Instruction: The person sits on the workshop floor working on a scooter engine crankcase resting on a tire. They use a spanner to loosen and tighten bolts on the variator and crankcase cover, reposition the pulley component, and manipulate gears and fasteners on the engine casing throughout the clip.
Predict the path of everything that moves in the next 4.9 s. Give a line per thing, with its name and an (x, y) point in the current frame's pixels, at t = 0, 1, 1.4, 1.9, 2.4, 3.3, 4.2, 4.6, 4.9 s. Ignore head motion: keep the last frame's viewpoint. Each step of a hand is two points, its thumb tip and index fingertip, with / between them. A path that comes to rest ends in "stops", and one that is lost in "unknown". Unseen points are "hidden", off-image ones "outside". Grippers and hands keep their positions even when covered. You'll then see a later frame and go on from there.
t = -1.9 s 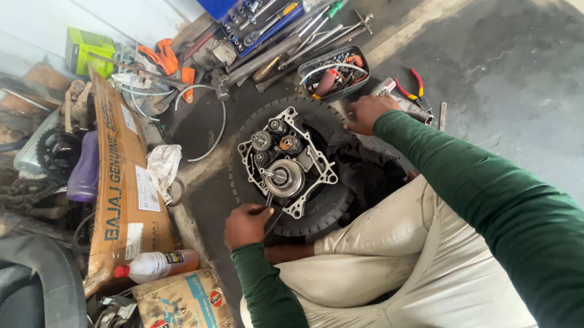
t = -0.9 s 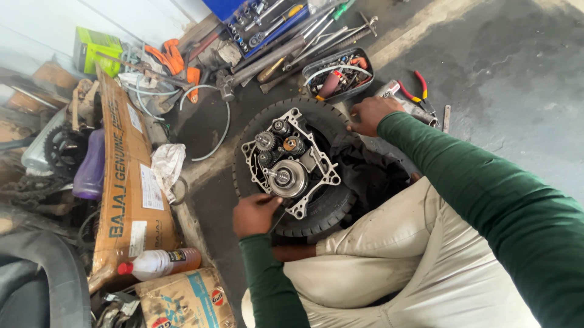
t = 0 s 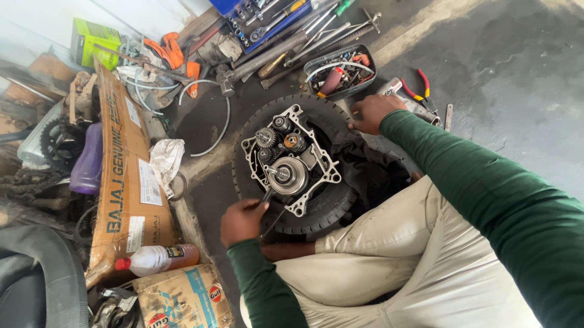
steel crankshaft with connecting rod: (287, 176) (288, 176) (288, 176) (288, 177) (287, 175) (290, 177) (295, 177) stops
left hand: (270, 207)/(260, 203) (283, 201)/(273, 196) (289, 204)/(279, 198) (268, 202)/(259, 197) (263, 210)/(256, 204) (277, 169)/(269, 163) (266, 157)/(283, 178) (267, 147)/(285, 169) (266, 149)/(284, 172)

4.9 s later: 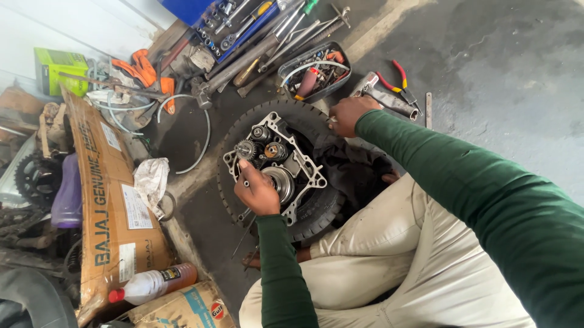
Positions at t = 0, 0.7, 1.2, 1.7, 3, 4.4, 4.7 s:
steel crankshaft with connecting rod: (277, 185) (276, 186) (274, 184) (275, 183) (253, 187) (247, 183) (246, 182)
left hand: (242, 162)/(263, 182) (240, 161)/(261, 178) (242, 164)/(262, 179) (243, 163)/(262, 178) (289, 197)/(236, 182) stops
right hand: (333, 127)/(334, 118) (329, 128)/(330, 116) (322, 128)/(322, 110) (322, 126)/(323, 111) (225, 182)/(222, 178) (222, 171)/(237, 181) (220, 167)/(238, 178)

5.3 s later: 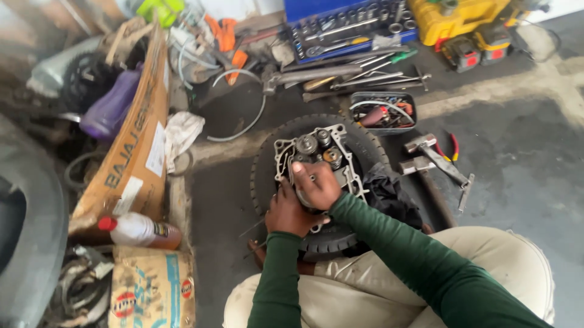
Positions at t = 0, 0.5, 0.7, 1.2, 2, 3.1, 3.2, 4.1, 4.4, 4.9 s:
steel crankshaft with connecting rod: (309, 192) (317, 181) (321, 178) (320, 178) (313, 176) (316, 190) (316, 191) (328, 195) (326, 196) (323, 183)
left hand: (328, 222)/(281, 178) (281, 175)/(269, 163) (280, 169)/(277, 174) (297, 178)/(323, 191) (290, 178)/(304, 179) (326, 204)/(315, 176) (327, 205)/(316, 176) (333, 208)/(320, 176) (337, 211)/(320, 176) (314, 202)/(303, 181)
right hand: (297, 165)/(301, 185) (341, 135)/(334, 159) (371, 116)/(356, 148) (384, 133)/(360, 159) (369, 145)/(347, 171) (361, 173)/(364, 155) (360, 174)/(363, 156) (335, 195)/(337, 177) (329, 195)/(326, 176) (326, 178)/(326, 159)

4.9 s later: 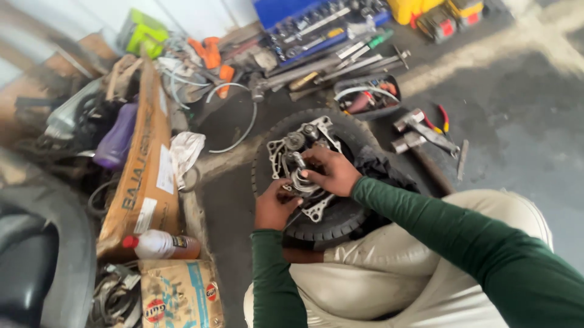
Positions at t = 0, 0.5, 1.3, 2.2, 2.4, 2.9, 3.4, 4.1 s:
left hand: (300, 200)/(288, 181) (303, 200)/(295, 206) (300, 201)/(290, 201) (300, 201)/(289, 202) (299, 201)/(289, 204) (302, 201)/(291, 201) (307, 193)/(299, 207) (318, 199)/(304, 198)
right hand: (304, 175)/(302, 158) (286, 159)/(306, 174) (282, 162)/(302, 177) (276, 161)/(296, 173) (275, 164)/(295, 175) (281, 163)/(300, 175) (286, 159)/(303, 177) (287, 162)/(305, 178)

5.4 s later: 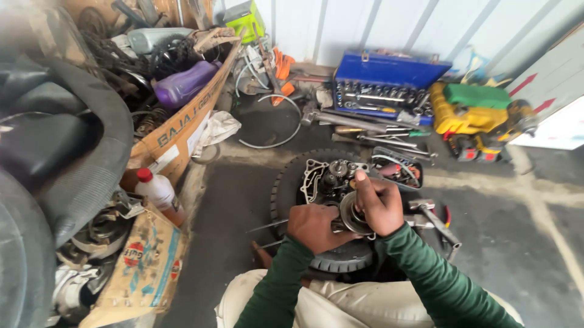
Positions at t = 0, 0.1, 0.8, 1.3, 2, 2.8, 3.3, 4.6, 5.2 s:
steel crankshaft with connecting rod: (358, 214) (361, 215) (377, 243) (381, 228) (385, 217) (376, 213) (371, 214) stops
left hand: (360, 236)/(333, 221) (364, 241)/(337, 223) (382, 249)/(352, 243) (363, 214)/(352, 235) (405, 239)/(375, 192) (389, 227)/(363, 192) (382, 223)/(359, 192) stops
right hand: (361, 173)/(362, 203) (367, 173)/(368, 204) (394, 200)/(369, 196) (393, 204)/(373, 211) (399, 205)/(389, 200) (408, 199)/(389, 187) (404, 199)/(385, 186) (380, 212)/(372, 198) (378, 213)/(373, 200)

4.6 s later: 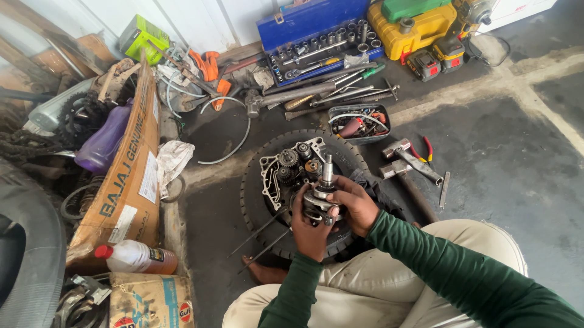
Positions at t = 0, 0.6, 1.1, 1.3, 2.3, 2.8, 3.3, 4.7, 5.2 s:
steel crankshaft with connecting rod: (322, 203) (322, 203) (322, 203) (322, 202) (327, 202) (334, 205) (322, 221) (309, 190) (304, 186)
left hand: (336, 210)/(309, 185) (336, 211)/(308, 184) (335, 210)/(308, 185) (335, 210)/(309, 184) (322, 204)/(311, 183) (302, 197)/(310, 191) (300, 208)/(304, 204) (267, 194)/(271, 191) (272, 198)/(273, 197)
right hand: (329, 196)/(320, 182) (329, 196)/(323, 183) (327, 196)/(321, 182) (327, 195)/(322, 182) (331, 184)/(321, 181) (341, 176)/(329, 188) (333, 184)/(307, 206) (328, 173)/(320, 187) (319, 173)/(314, 186)

